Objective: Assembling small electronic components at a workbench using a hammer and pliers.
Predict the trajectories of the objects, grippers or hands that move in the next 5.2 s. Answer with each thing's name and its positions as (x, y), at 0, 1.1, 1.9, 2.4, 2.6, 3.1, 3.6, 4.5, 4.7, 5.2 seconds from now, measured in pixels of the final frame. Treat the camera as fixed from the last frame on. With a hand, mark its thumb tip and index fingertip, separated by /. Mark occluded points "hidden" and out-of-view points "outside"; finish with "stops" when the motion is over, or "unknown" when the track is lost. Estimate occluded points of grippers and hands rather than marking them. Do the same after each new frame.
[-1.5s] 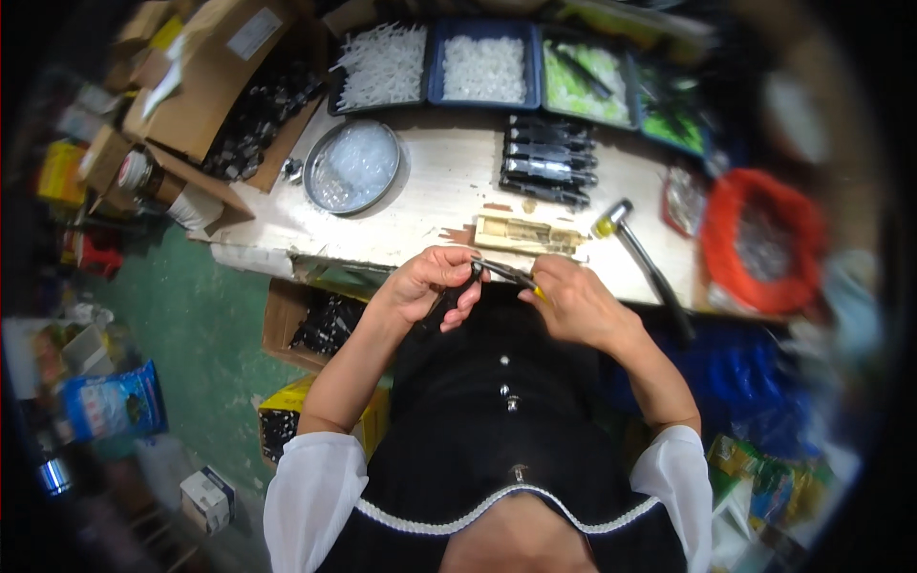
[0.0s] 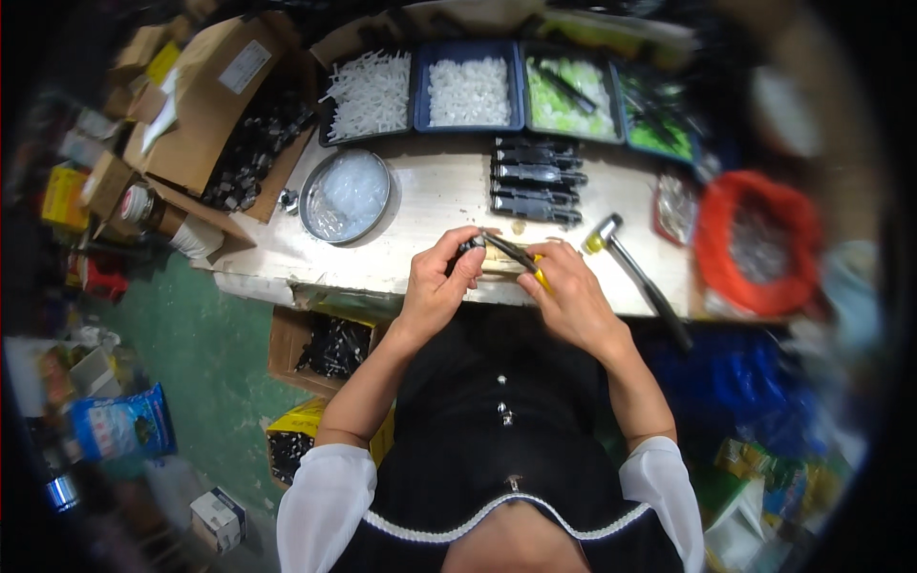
yellow-handled pliers: (527, 262) (526, 294) (553, 252) (538, 259) (535, 260) (527, 289) (532, 286) (545, 250) (535, 255) (533, 280)
black plastic component: (536, 212) (536, 212) (459, 230) (463, 250) (465, 254) (448, 307) hidden hidden hidden hidden
black plastic component: (536, 193) (536, 193) (536, 193) (536, 193) (536, 193) (536, 193) (536, 193) (467, 250) (471, 244) (457, 298)
left hand: (479, 250)/(485, 233) (432, 292)/(433, 273) (460, 194)/(467, 179) (484, 246)/(487, 228) (486, 250)/(487, 229) (470, 275)/(486, 278) (384, 319)/(376, 303) (478, 219)/(484, 204) (489, 240)/(490, 221) (482, 267)/(496, 270)
right hand: (526, 279)/(534, 266) (526, 315)/(541, 305) (550, 273)/(561, 266) (530, 278)/(544, 270) (528, 280)/(542, 272) (523, 307)/(540, 302) (532, 309)/(544, 292) (540, 268)/(552, 263) (531, 273)/(541, 265) (528, 299)/(542, 292)

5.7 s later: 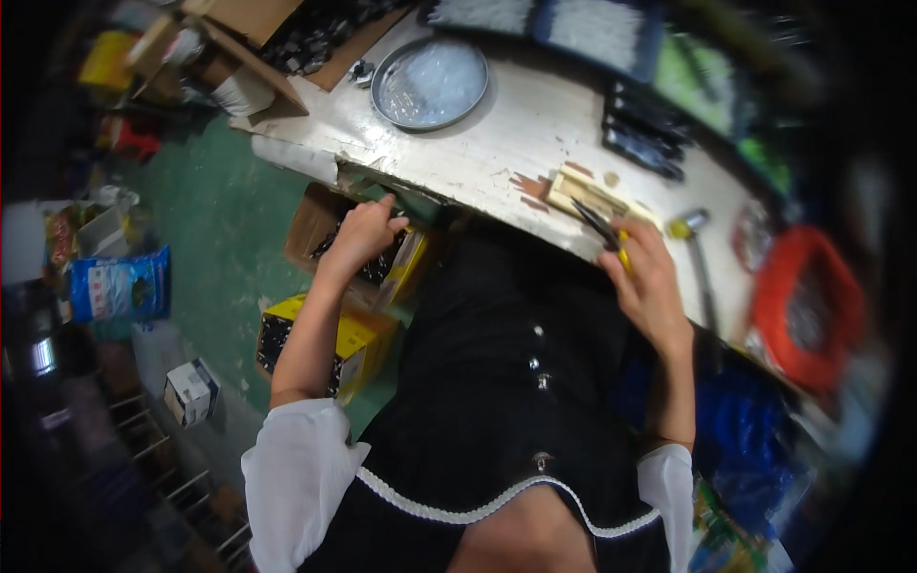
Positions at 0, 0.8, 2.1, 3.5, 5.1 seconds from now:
yellow-handled pliers: (612, 236) (685, 274) (647, 224) (642, 250) (580, 254)
black plastic component: (640, 155) hidden (595, 186) hidden hidden
black plastic component: hidden hidden (652, 144) (635, 143) (506, 249)
left hand: (406, 217)/(392, 203) (672, 171)/(668, 165) (613, 190)/(614, 172) (652, 153)/(665, 135) (524, 224)/(537, 236)
right hand: (603, 257)/(621, 252) (672, 271)/(675, 266) (633, 239)/(645, 237) (631, 272)/(648, 272) (577, 276)/(595, 271)

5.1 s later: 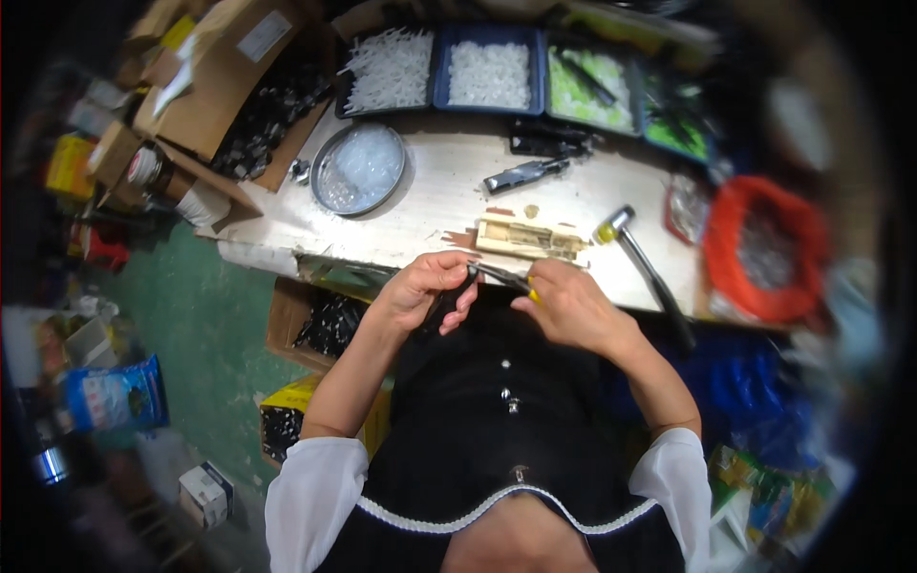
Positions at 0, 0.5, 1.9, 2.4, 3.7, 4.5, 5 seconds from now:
yellow-handled pliers: (520, 284) (535, 263) (535, 266) (547, 254) (557, 227) (546, 255) (548, 255)
black plastic component: (524, 175) (524, 175) (458, 277) hidden hidden hidden hidden
black plastic component: (549, 148) (549, 148) (549, 148) (549, 148) (492, 209) (464, 266) hidden
left hand: (460, 273)/(475, 279) (475, 229)/(467, 222) (476, 243)/(493, 254) (411, 278)/(404, 256) (508, 209)/(509, 189) (488, 233)/(505, 237) (365, 308)/(356, 291)
right hand: (522, 303)/(538, 295) (536, 286)/(550, 272) (533, 285)/(548, 277) (545, 276)/(560, 271) (548, 245)/(562, 242) (539, 272)/(557, 270) (544, 281)/(557, 265)

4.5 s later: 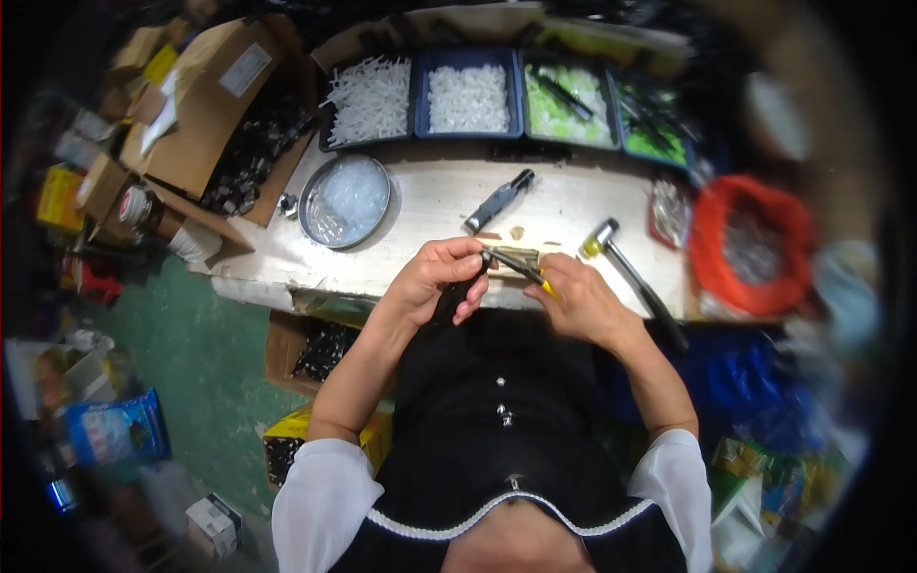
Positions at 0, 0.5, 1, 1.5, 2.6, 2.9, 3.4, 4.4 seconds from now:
yellow-handled pliers: (534, 274) (536, 273) (549, 273) (541, 235) (536, 268) (539, 270) (560, 260) (539, 253)
black plastic component: (499, 201) (499, 201) (504, 191) (483, 215) hidden hidden hidden hidden
black plastic component: hidden hidden hidden hidden hidden hidden (497, 192) (482, 242)
left hand: (476, 258)/(493, 260) (361, 335)/(351, 320) (521, 193)/(513, 168) (491, 220)/(492, 201) (376, 327)/(367, 312) (527, 181)/(526, 158) (503, 201)/(501, 177) (500, 238)/(495, 217)
right hand: (528, 291)/(546, 287) (535, 299)/(545, 282) (546, 294)/(563, 286) (535, 255)/(546, 247) (531, 294)/(547, 283) (534, 293)/(549, 283) (556, 280)/(572, 274) (530, 277)/(548, 277)

